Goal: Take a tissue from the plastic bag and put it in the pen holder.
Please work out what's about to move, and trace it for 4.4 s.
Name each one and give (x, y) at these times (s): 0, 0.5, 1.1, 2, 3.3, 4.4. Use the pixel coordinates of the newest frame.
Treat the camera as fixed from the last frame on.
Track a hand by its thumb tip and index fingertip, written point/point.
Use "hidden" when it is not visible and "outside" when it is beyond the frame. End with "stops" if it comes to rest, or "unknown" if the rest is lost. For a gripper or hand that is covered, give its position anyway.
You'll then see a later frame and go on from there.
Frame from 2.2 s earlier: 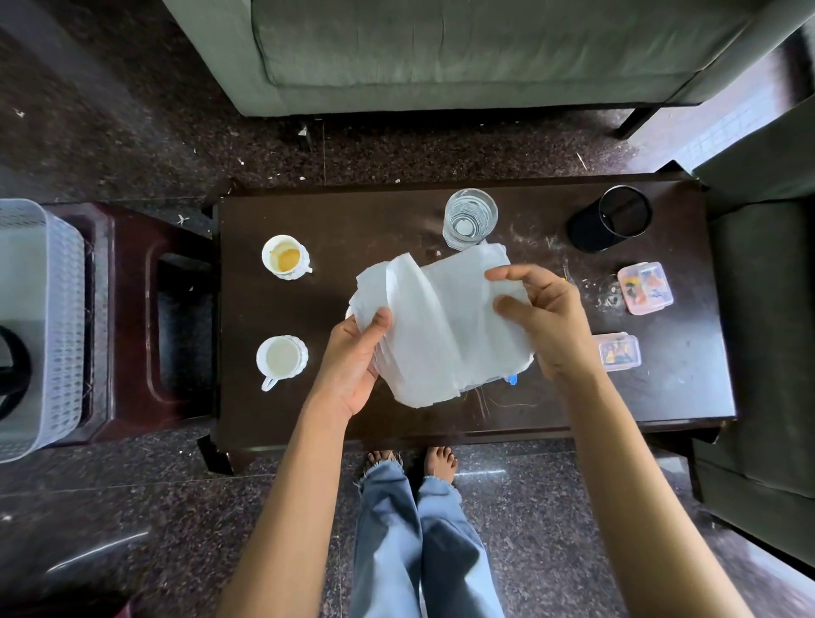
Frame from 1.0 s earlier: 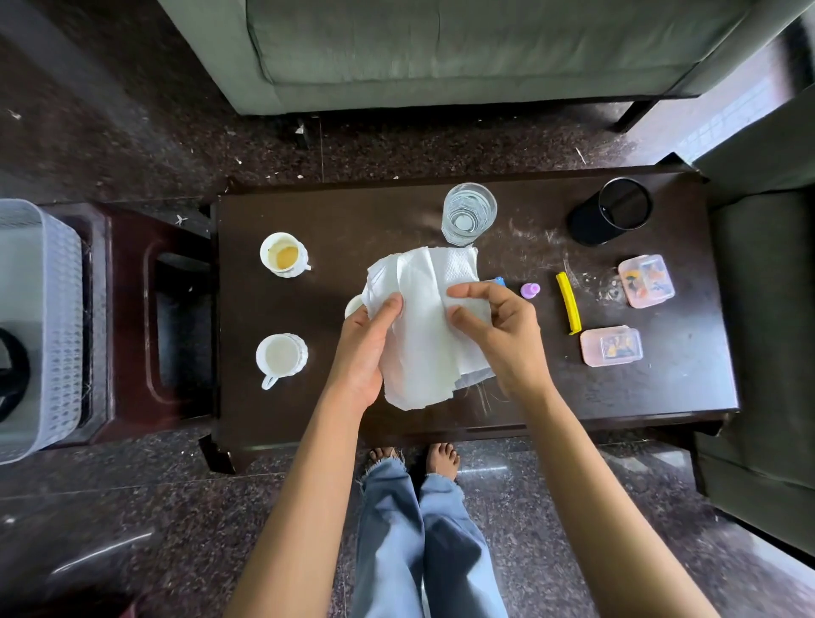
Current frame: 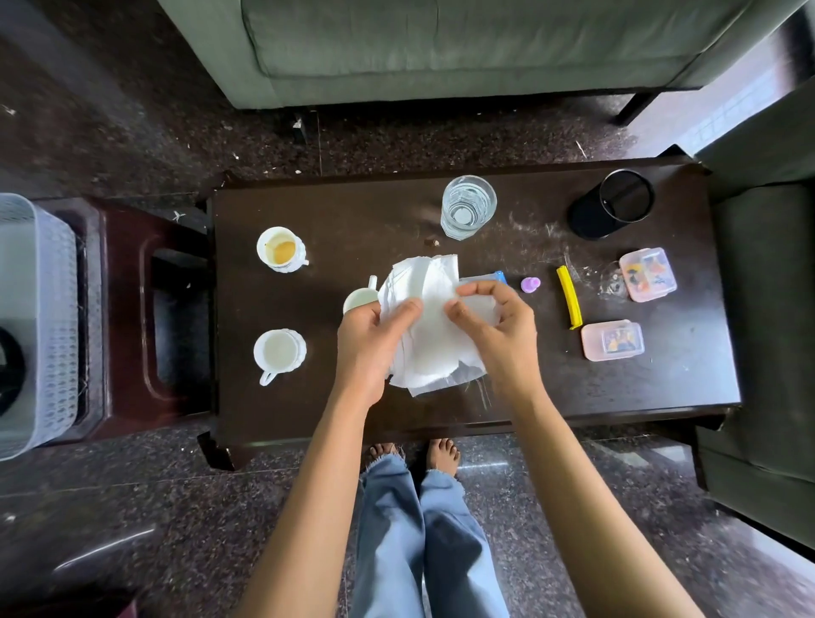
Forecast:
white tissues: (430, 321) (451, 354) stops
left hand: (417, 298)/(413, 305) (434, 339)/(432, 342) (434, 335)/(432, 338) (427, 328)/(434, 341) (440, 346)/(436, 340) (431, 342)/(417, 351)
right hand: (448, 303)/(459, 294) (479, 347)/(476, 313) (425, 351)/(447, 340) (418, 360)/(445, 346) (460, 346)/(466, 362) (480, 336)/(488, 330)

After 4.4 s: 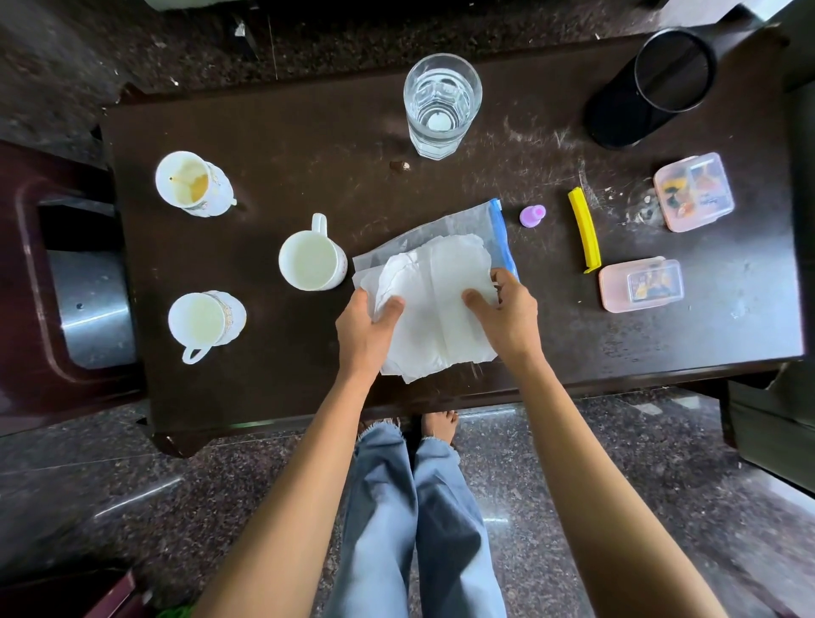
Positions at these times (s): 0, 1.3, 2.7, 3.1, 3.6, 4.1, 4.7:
white tissues: (430, 306) (432, 296) (426, 305) (426, 302) (427, 303) (426, 299) (500, 207)
left hand: (402, 298)/(386, 311) (387, 297)/(393, 295) (393, 291)/(381, 320) (412, 295)/(357, 292) (409, 284)/(398, 274) (361, 261)/(378, 266) (436, 158)/(440, 171)
right hand: (467, 288)/(477, 279) (415, 324)/(425, 297) (471, 315)/(476, 323) (454, 296)/(490, 280) (446, 309)/(464, 294) (453, 294)/(458, 291) (534, 207)/(536, 207)

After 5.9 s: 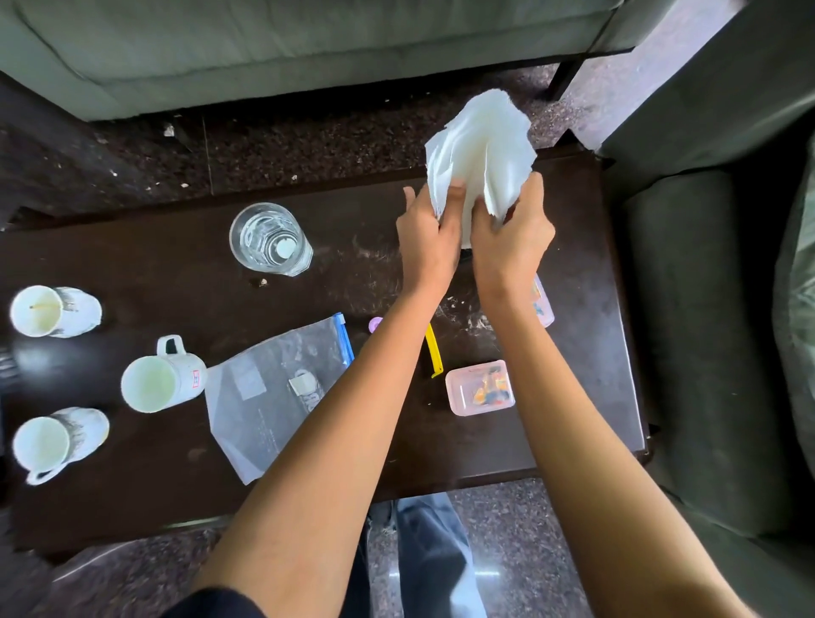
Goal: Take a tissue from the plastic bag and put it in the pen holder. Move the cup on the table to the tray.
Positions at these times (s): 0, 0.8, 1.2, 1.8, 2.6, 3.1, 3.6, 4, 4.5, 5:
white tissues: (479, 163) (484, 169) (459, 180) (478, 195) (494, 201) (494, 201) (494, 201) hidden hidden hidden
tall white mug: (163, 381) (163, 381) (163, 381) (163, 381) (163, 381) (163, 381) (160, 374) outside outside outside
left hand: (455, 179)/(461, 193) (472, 195)/(455, 199) (459, 197)/(429, 195) (463, 204)/(440, 226) (358, 240)/(359, 246) (87, 350)/(103, 342) outside/(14, 390) outside outside outside
right hand: (485, 195)/(498, 187) (493, 208)/(505, 206) (477, 200)/(497, 202) (481, 217)/(493, 224) (410, 259)/(427, 214) (175, 384)/(176, 341) (150, 401)/(137, 353) outside outside outside

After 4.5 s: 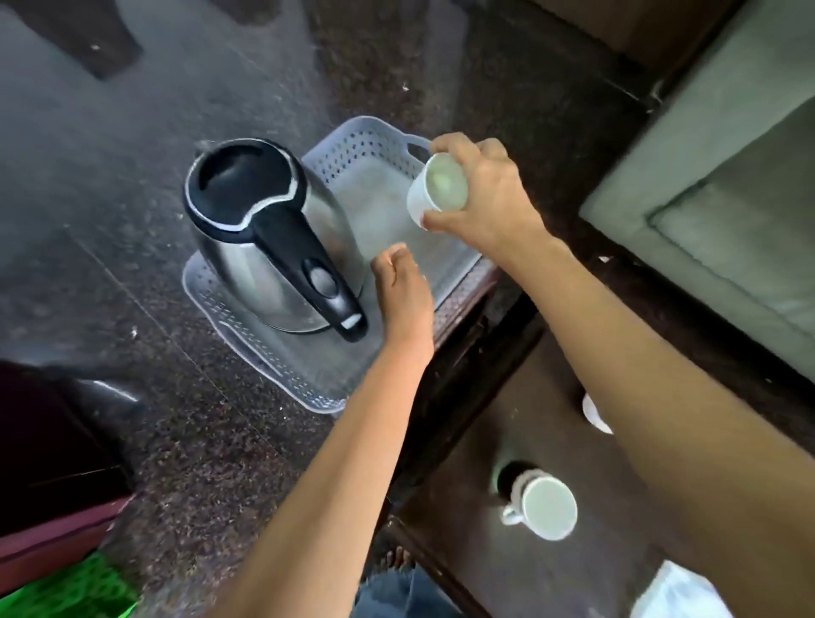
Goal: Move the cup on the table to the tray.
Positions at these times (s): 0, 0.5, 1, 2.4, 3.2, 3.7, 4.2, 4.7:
tall white mug: (438, 190) (366, 178) (369, 178) (367, 164) stops
white patterned teacup: (542, 503) (542, 503) (542, 503) (542, 503) (537, 446) (442, 195) (395, 196) (400, 192)
left hand: (400, 248)/(407, 245) (384, 237)/(393, 239) (389, 239)/(400, 244) (509, 281)/(513, 278) (483, 318)/(490, 317) (410, 256)/(404, 250) (400, 253)/(395, 243) (426, 224)/(422, 213)
right hand: (423, 226)/(433, 152) (373, 207)/(356, 149) (395, 172)/(343, 159) (562, 373)/(575, 328) (545, 472)/(523, 416) (441, 218)/(434, 161) (411, 213)/(406, 147) (447, 205)/(460, 158)

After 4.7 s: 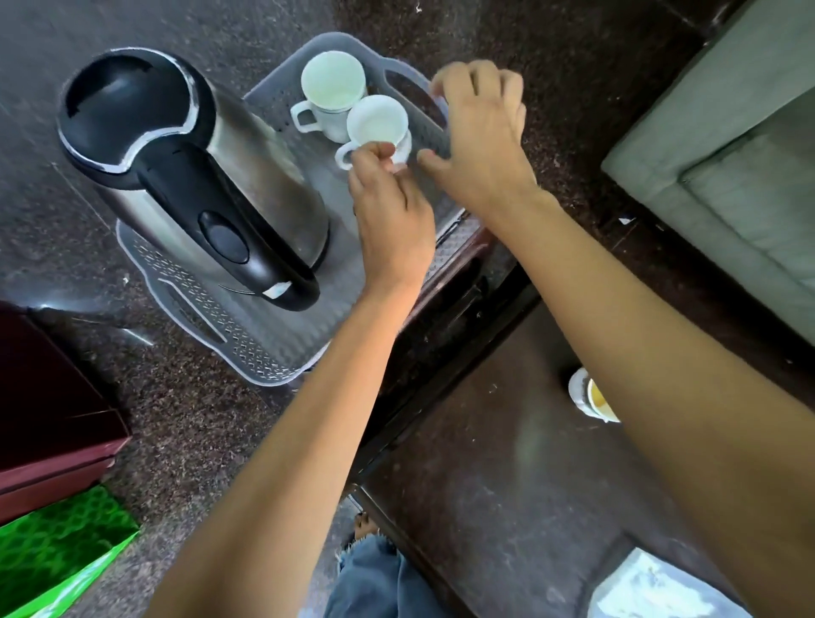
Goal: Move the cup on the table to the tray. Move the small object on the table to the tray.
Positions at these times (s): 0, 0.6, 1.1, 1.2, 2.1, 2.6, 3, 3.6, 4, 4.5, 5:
white teacup with yellow tea: (592, 395) (601, 394) (595, 385) (598, 362) (415, 177) (423, 184) (425, 165) stops
left hand: (391, 172)/(390, 158) (525, 298)/(528, 290) (488, 318)/(493, 312) (467, 295)/(472, 296) (372, 204)/(376, 202) (383, 203)/(388, 199) (465, 189)/(469, 196) (711, 525)/(706, 508) outside outside (689, 499)/(687, 489)
right hand: (422, 149)/(439, 88) (583, 445)/(603, 359) (590, 405)/(590, 361) (584, 382)/(608, 330) (444, 186)/(377, 173) (455, 170)/(384, 152) (582, 223)/(603, 138) (730, 611)/(753, 581) outside outside outside

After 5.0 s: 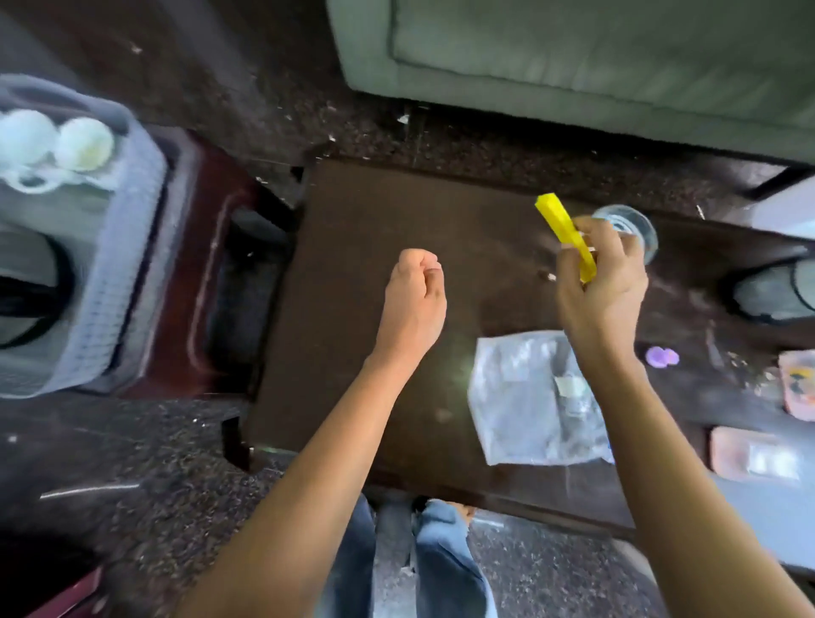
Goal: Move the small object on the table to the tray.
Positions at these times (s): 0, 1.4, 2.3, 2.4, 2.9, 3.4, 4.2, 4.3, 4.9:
yellow sealing clip: (567, 236) outside outside stops
small purple cap: (661, 357) (661, 357) (661, 357) (661, 357) (661, 357) (618, 329) (536, 276) (469, 238) outside
left hand: (430, 266)/(436, 262) (78, 213)/(82, 211) (31, 160)/(43, 157) (28, 137)/(43, 135) (339, 203)/(359, 199) (534, 338)/(542, 334) (414, 275)/(424, 272) (357, 254)/(367, 251) (32, 191)/(29, 184)
right hand: (576, 251)/(570, 227) outside outside outside (439, 177)/(436, 156) (644, 369)/(638, 328) (542, 277)/(548, 276) (471, 239)/(479, 237) outside

